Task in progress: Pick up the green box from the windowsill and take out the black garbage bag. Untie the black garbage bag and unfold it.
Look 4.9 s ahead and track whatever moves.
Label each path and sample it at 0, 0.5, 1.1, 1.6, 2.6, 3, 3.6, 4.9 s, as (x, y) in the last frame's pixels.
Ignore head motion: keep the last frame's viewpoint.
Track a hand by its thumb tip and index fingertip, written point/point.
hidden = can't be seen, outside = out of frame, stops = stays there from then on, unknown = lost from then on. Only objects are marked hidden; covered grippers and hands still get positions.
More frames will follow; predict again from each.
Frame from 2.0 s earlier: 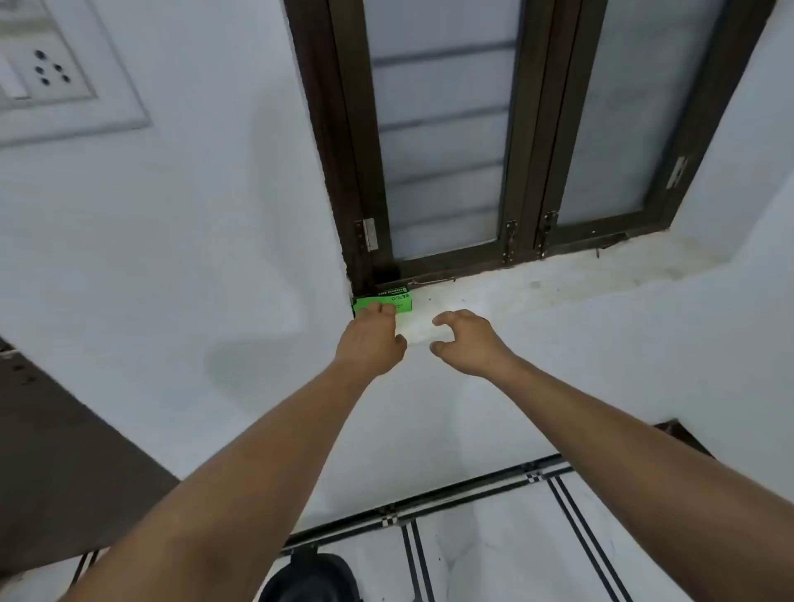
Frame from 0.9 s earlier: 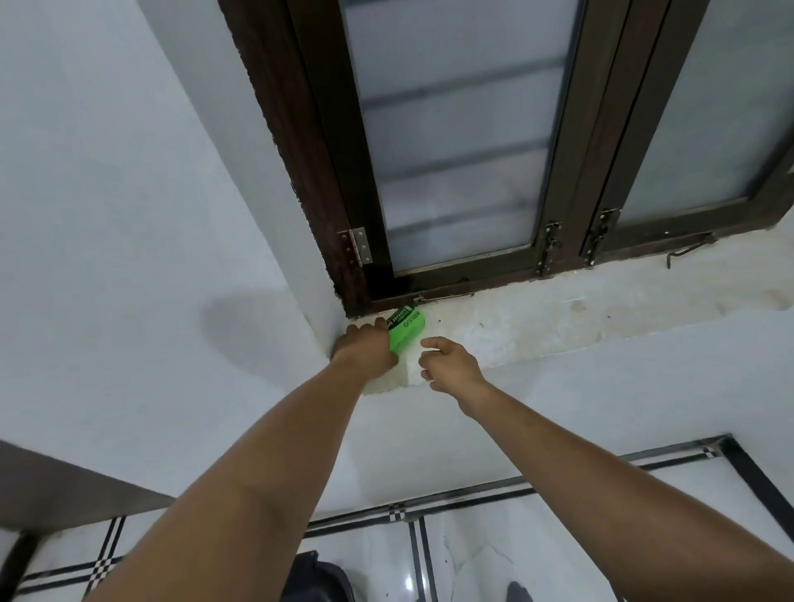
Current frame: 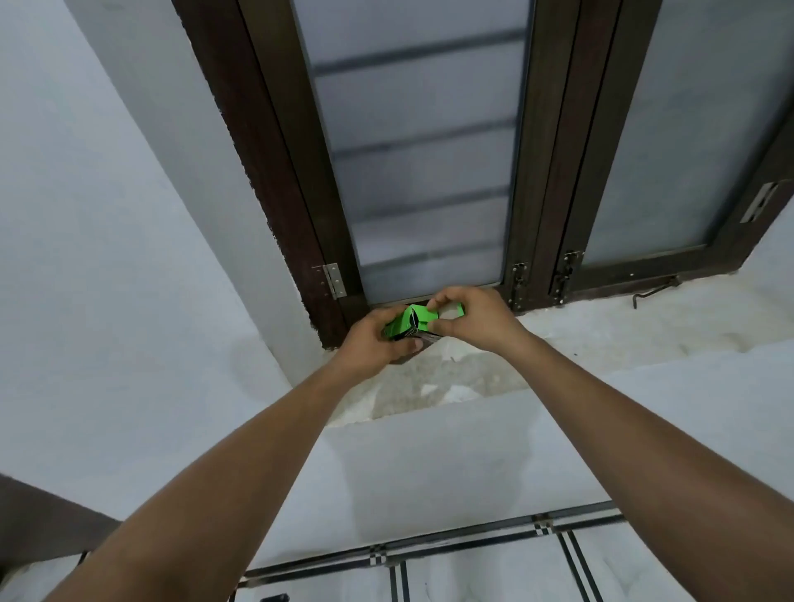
green garbage bag box: (407, 325) (416, 320) (420, 314) (433, 289) (360, 353) stops
roll of black garbage bags: hidden hidden hidden hidden (442, 324) (415, 344) (403, 346) (409, 339)
black garbage bag: hidden hidden hidden hidden hidden (447, 339) (446, 356) (457, 344)
left hand: (422, 346)/(414, 313) (432, 342)/(422, 302) (431, 334)/(422, 294) (444, 311)/(455, 272) (437, 305)/(436, 311) (427, 329)/(433, 332) (429, 335)/(428, 336) (422, 323)/(433, 330)
right hand: (432, 327)/(432, 311) (435, 317)/(439, 302) (451, 304)/(454, 319) (467, 323)/(446, 309) (453, 326)/(447, 330) (468, 340)/(465, 323) (437, 346)/(447, 358) (484, 325)/(461, 315)

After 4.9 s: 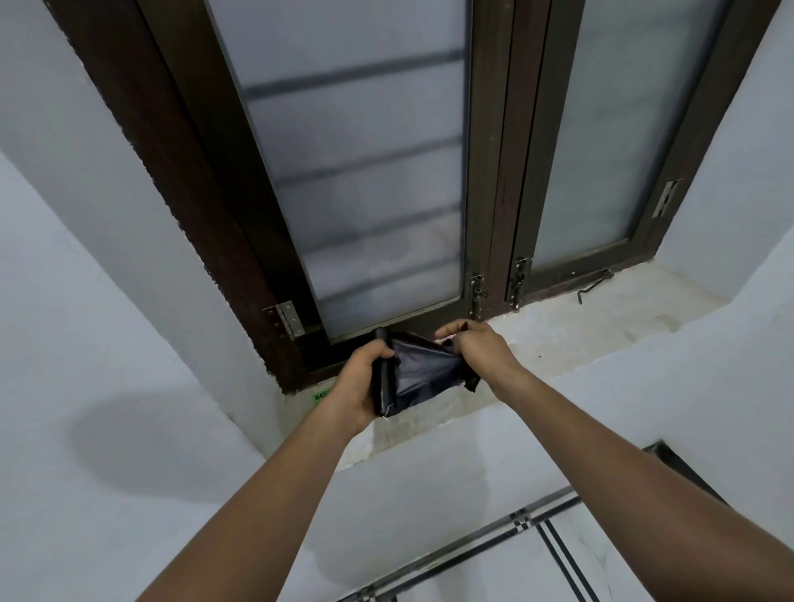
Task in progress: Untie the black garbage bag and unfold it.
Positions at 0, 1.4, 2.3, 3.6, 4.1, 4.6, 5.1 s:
black garbage bag: (434, 370) (445, 379) (438, 372) (453, 386) (457, 389) (446, 384) (432, 379)
left hand: (396, 354)/(406, 358) (404, 361)/(408, 362) (415, 363)/(410, 353) (406, 340)/(405, 337) (422, 383)/(405, 348) (415, 387)/(399, 358) (409, 391)/(395, 361)
right hand: (459, 346)/(435, 340) (453, 362)/(430, 362) (424, 363)/(430, 361) (426, 381)/(430, 372) (436, 370)/(429, 366) (442, 368)/(428, 364) (431, 364)/(420, 356)

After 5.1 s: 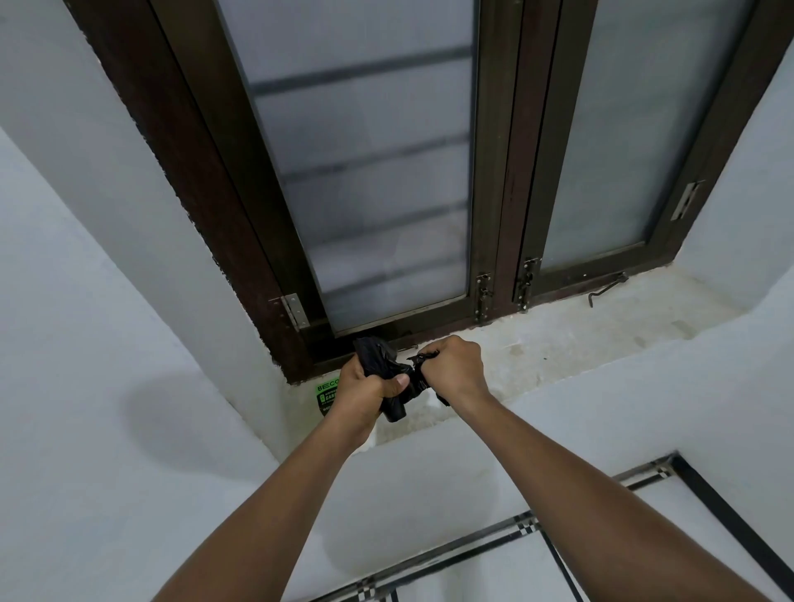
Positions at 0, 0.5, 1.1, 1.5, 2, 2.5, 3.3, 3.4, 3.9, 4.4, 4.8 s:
roll of black garbage bags: (382, 376) (388, 380) (381, 370) (388, 369) (384, 366) (391, 376) (407, 371) (410, 370) (415, 352) (413, 348) (403, 349)
black garbage bag: (432, 376) (434, 360) (441, 377) (439, 402) (435, 402) (469, 362) (482, 343) (490, 340) (444, 360) stops
left hand: (407, 387)/(394, 356) (410, 393)/(402, 359) (404, 376)/(390, 348) (400, 376)/(396, 355) (405, 372)/(389, 354) (416, 381)/(398, 358) (411, 361)/(390, 350) (414, 360)/(394, 348) (394, 348)/(394, 350) (395, 370)/(379, 354) (386, 363)/(380, 338)
right hand: (431, 360)/(421, 353) (441, 362)/(434, 362) (431, 374)/(426, 372) (416, 369)/(437, 401) (412, 365)/(414, 390) (459, 350)/(456, 325) (483, 353)/(462, 342) (465, 349)/(456, 335) (445, 347)/(446, 350) (443, 364)/(417, 327) (422, 352)/(416, 337)

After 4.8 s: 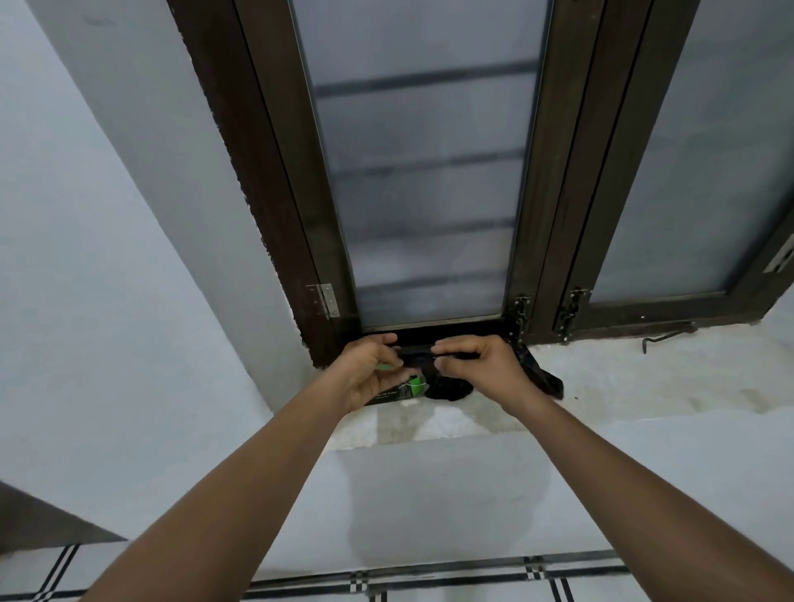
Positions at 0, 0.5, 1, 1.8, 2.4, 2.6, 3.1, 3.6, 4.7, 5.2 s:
green garbage bag box: (387, 392) (396, 387) (363, 378) (363, 380) (363, 370) (364, 374) (368, 378) (368, 378) (359, 377) (346, 375)
roll of black garbage bags: (419, 356) (443, 372) (420, 336) (371, 345) hidden hidden hidden hidden hidden hidden
left hand: (400, 367)/(400, 341) (390, 386)/(412, 372) (386, 339)/(391, 339) (375, 376)/(370, 336) (380, 377)/(370, 345) (361, 354)/(365, 345) (375, 378)/(359, 342) (376, 375)/(357, 344) (329, 363)/(322, 365) (324, 360)/(332, 362)
right hand: (437, 363)/(433, 347) (457, 374)/(454, 356) (431, 338)/(429, 322) (372, 339)/(363, 330) (384, 329)/(380, 322) (370, 335)/(368, 334) (364, 350)/(360, 346) (373, 350)/(358, 345) (374, 384)/(386, 361) (397, 363)/(388, 354)

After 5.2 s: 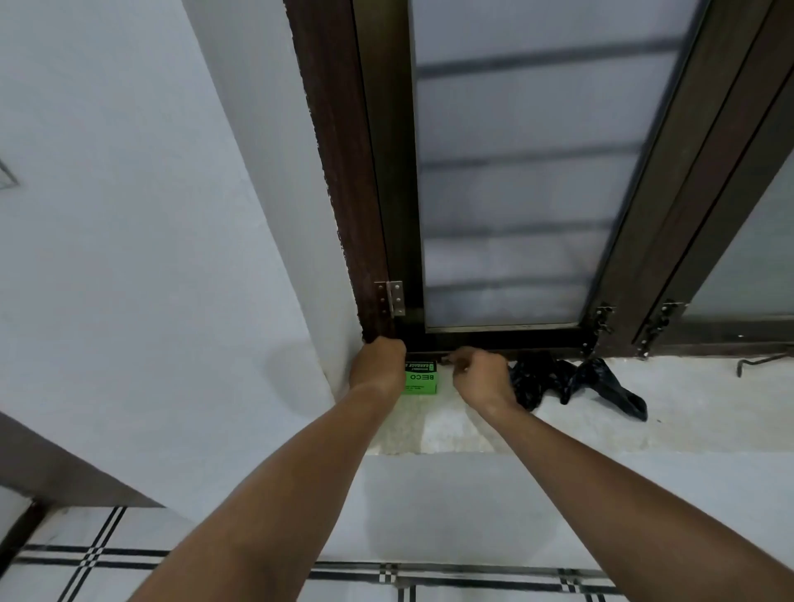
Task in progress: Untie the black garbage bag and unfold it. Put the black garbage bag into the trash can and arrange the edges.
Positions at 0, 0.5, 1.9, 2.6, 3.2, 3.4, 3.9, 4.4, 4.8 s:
green garbage bag box: (408, 377) (398, 391) stops
black garbage bag: (571, 382) (536, 387) (421, 561) outside outside hidden outside outside outside
left hand: (388, 360)/(394, 362) (490, 392)/(476, 332) (401, 545)/(382, 524) outside outside outside outside outside outside
right hand: (463, 369)/(451, 358) (496, 368)/(496, 367) outside/(455, 551) outside outside outside outside outside outside

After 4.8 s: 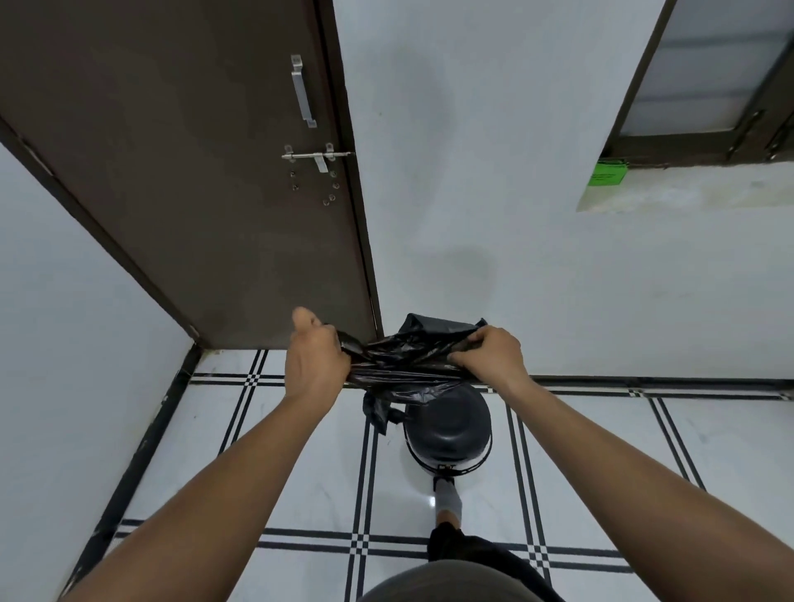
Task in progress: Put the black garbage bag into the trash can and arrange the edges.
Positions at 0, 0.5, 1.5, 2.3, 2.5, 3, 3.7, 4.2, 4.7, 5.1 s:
black garbage bag: (412, 360) (433, 361) (447, 417) (442, 428) (444, 415) (446, 409) (447, 414) stops
left hand: (331, 353)/(332, 356) (381, 361)/(374, 360) (431, 421)/(435, 399) (420, 434)/(430, 413) (419, 412)/(422, 388) (418, 394)/(423, 382) (409, 432)/(401, 416) (419, 456)/(414, 452) (415, 460)/(412, 461) (409, 430)/(412, 430)
right hand: (452, 357)/(465, 347) (492, 351)/(476, 338) (466, 426)/(459, 407) (457, 444)/(454, 442) (465, 415)/(464, 402) (484, 404)/(477, 406) (488, 430)/(489, 424) (484, 446)/(480, 440) (484, 448)/(480, 446) (493, 441)/(491, 437)

